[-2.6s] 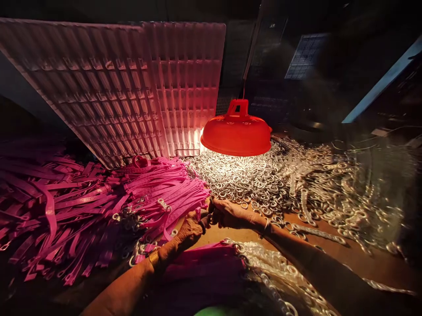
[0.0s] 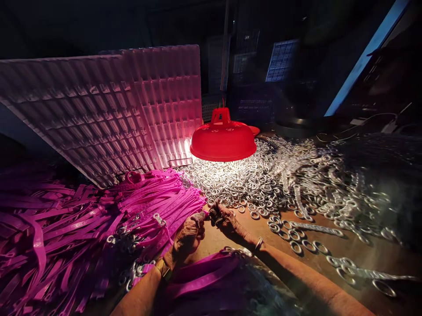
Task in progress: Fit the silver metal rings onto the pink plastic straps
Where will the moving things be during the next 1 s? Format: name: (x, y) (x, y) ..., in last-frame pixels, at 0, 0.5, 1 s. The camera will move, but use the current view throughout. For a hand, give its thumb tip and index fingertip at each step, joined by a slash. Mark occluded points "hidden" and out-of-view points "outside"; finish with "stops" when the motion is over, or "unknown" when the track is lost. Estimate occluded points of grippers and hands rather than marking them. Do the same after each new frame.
pink plastic strap: (170, 237) (173, 239) (188, 248)
left hand: (202, 214)/(205, 219) (210, 221)/(207, 232) (210, 228)/(205, 237)
right hand: (211, 216)/(209, 215) (214, 220)/(214, 222) (213, 247)/(210, 240)

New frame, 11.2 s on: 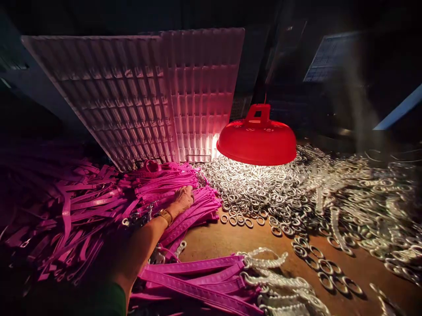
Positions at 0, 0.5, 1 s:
silver chain strip: (390, 304) (275, 232) (239, 210)

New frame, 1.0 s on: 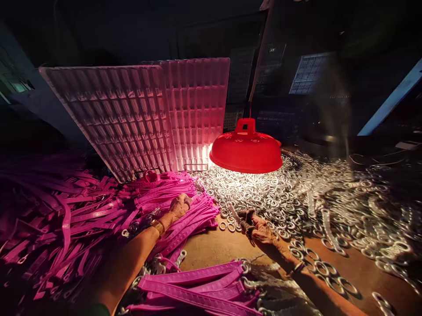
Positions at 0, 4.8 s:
right hand: (242, 220)/(233, 217) (232, 216)/(229, 213)

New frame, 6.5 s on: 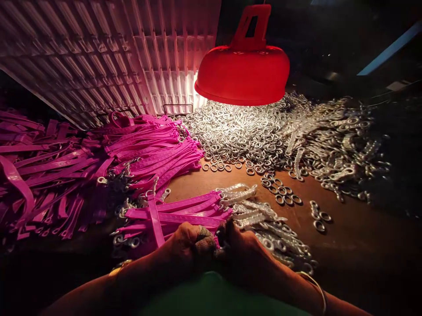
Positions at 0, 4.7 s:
right hand: (218, 252)/(212, 234) (222, 144)/(228, 150)

